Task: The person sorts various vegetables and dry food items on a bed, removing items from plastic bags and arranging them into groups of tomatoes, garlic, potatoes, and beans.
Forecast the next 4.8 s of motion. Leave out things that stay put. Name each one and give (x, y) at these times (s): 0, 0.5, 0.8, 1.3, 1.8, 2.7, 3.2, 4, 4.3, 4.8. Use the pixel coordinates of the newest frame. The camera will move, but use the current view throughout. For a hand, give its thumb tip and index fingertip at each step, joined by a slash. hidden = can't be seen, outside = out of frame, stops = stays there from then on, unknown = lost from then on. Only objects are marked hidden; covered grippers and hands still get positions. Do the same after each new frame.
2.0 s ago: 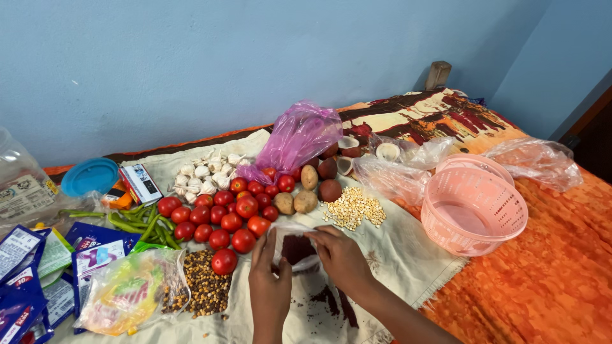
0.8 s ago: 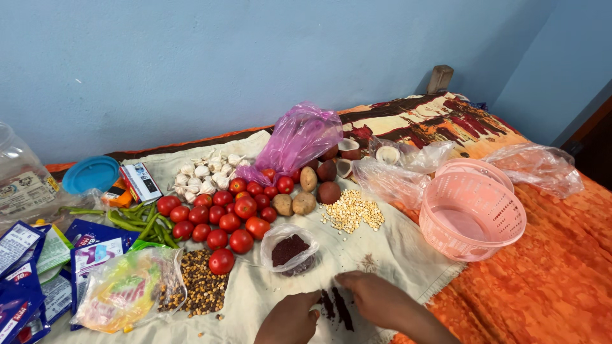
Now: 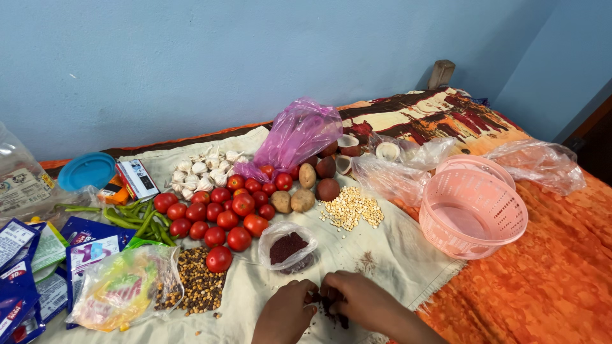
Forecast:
left hand: (314, 310)/(314, 293) (317, 332)/(308, 317) (317, 330)/(304, 315) (313, 318)/(303, 308) (300, 320)/(296, 290) (276, 311)/(284, 291) (260, 313)/(267, 294) (258, 287)/(259, 279) (264, 294)/(264, 288) (263, 288)/(260, 292)
right hand: (337, 310)/(331, 295) (343, 314)/(333, 315) (355, 329)/(341, 328) (345, 316)/(332, 320) (327, 304)/(310, 292) (316, 305)/(294, 287) (299, 320)/(274, 300) (293, 322)/(287, 299) (300, 319)/(309, 310) (301, 320)/(308, 309)

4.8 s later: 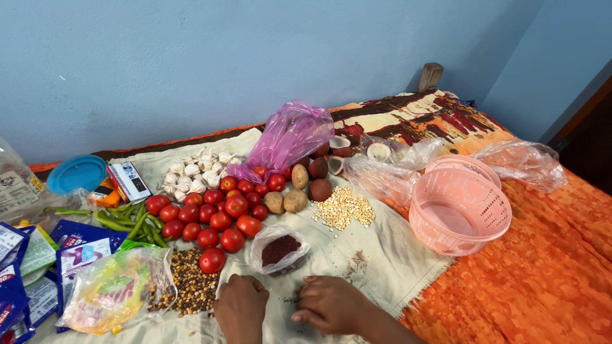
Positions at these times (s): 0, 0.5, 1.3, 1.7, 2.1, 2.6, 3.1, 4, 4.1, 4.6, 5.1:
loose dark red seeds: hidden hidden hidden (307, 307) (320, 298) (320, 298) (320, 291) stops
left hand: (258, 287)/(256, 291) (258, 285)/(254, 292) (268, 315)/(240, 311) (263, 316)/(257, 312) (258, 315)/(254, 309) (258, 315)/(256, 308) (256, 316)/(254, 309) (256, 317)/(253, 308) (255, 318)/(252, 310) (257, 317)/(254, 309) (260, 314)/(256, 306)
right hand: (296, 318)/(303, 308) (299, 316)/(304, 277) (322, 318)/(301, 302) (331, 314)/(314, 307) (319, 272)/(314, 270) (280, 247)/(273, 243) (283, 325)/(265, 303) (286, 320)/(269, 303) (290, 323)/(273, 312) (309, 335)/(281, 311) (286, 334)/(273, 305)

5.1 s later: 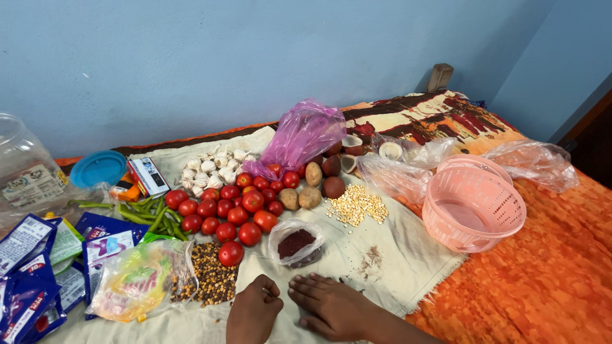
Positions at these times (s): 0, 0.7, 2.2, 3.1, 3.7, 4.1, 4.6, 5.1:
loose dark red seeds: (332, 282) (338, 284) stops
left hand: (278, 302)/(274, 294) (280, 303)/(274, 295) (313, 343)/(309, 328) (313, 328)/(311, 327) outside/(344, 334) outside/(346, 340) outside/(344, 337) (348, 340)/(350, 336)
right hand: (306, 320)/(292, 292) (309, 343)/(299, 296) outside/(327, 315) (370, 325)/(351, 301) (375, 320)/(361, 310) (374, 332)/(367, 325) (359, 341)/(342, 318) (373, 321)/(355, 292)

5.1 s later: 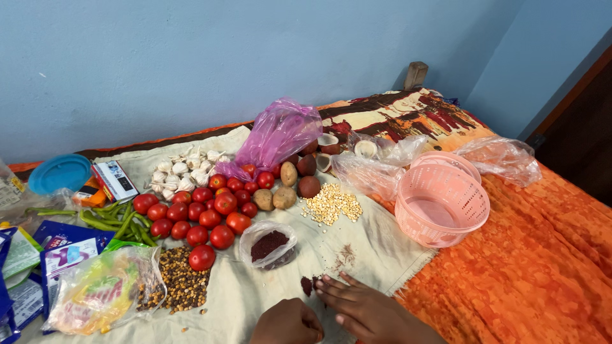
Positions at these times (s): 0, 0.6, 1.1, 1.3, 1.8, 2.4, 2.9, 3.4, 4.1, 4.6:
loose dark red seeds: (312, 286) (316, 287) (316, 287) (314, 286) (312, 286) (305, 288) (300, 290) (299, 294) (310, 288) (310, 288)
left hand: (315, 338)/(318, 334) (324, 342)/(332, 327) (323, 341)/(333, 327) (322, 340)/(332, 326) (316, 320)/(318, 314) (291, 306)/(298, 279) (294, 289)/(294, 279) (290, 282)/(289, 282) (244, 254)/(243, 242) (248, 263)/(255, 259)
right hand: (340, 319)/(322, 291) (354, 327)/(336, 322) (351, 321)/(333, 315) (346, 304)/(330, 296) (333, 303)/(319, 272) (316, 296)/(301, 273) (308, 300)/(299, 281) (310, 295)/(304, 291) (266, 235)/(262, 232) (268, 237)/(258, 234)

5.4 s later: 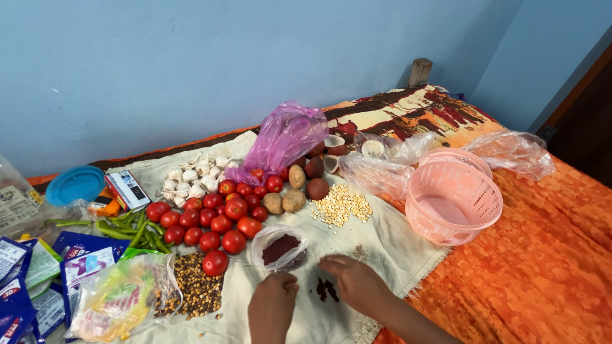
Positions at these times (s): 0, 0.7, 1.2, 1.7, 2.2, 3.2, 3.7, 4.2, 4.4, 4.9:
left hand: (295, 286)/(292, 281) (312, 299)/(315, 273) (311, 290)/(319, 265) (316, 283)/(321, 275) (308, 279)/(315, 266) (301, 283)/(307, 272) (301, 278)/(306, 270) (310, 293)/(307, 279) (308, 299)/(308, 285) (306, 290)/(306, 293)
right hand: (342, 281)/(322, 269) (339, 299)/(323, 278) (352, 293)/(334, 285) (349, 293)/(328, 289) (354, 292)/(335, 294) (345, 302)/(329, 302) (335, 292)/(315, 273) (319, 303)/(314, 281) (325, 301)/(314, 285) (324, 295)/(322, 296)

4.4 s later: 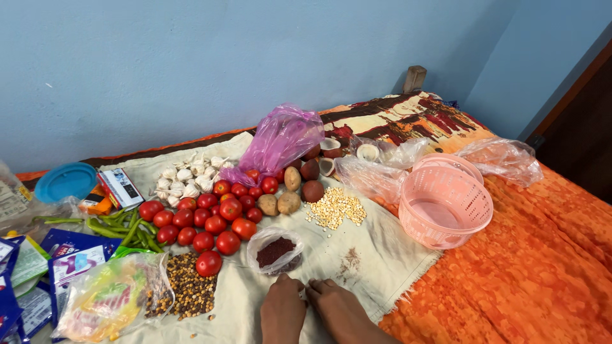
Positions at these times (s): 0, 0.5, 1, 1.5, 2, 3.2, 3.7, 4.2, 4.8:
left hand: (301, 302)/(302, 287) (300, 293)/(299, 296) (285, 270)/(288, 263) (235, 256)/(255, 241) (242, 256)/(259, 239) (256, 296)/(260, 299) (275, 283)/(267, 286) (264, 275)/(265, 269) (260, 295)/(261, 286)
right hand: (318, 304)/(307, 288) (318, 298)/(315, 298) (317, 269)/(311, 267) (269, 243)/(266, 241) (271, 246)/(268, 242) (323, 314)/(298, 298) outside/(284, 314) outside/(274, 321) (286, 338)/(277, 297)

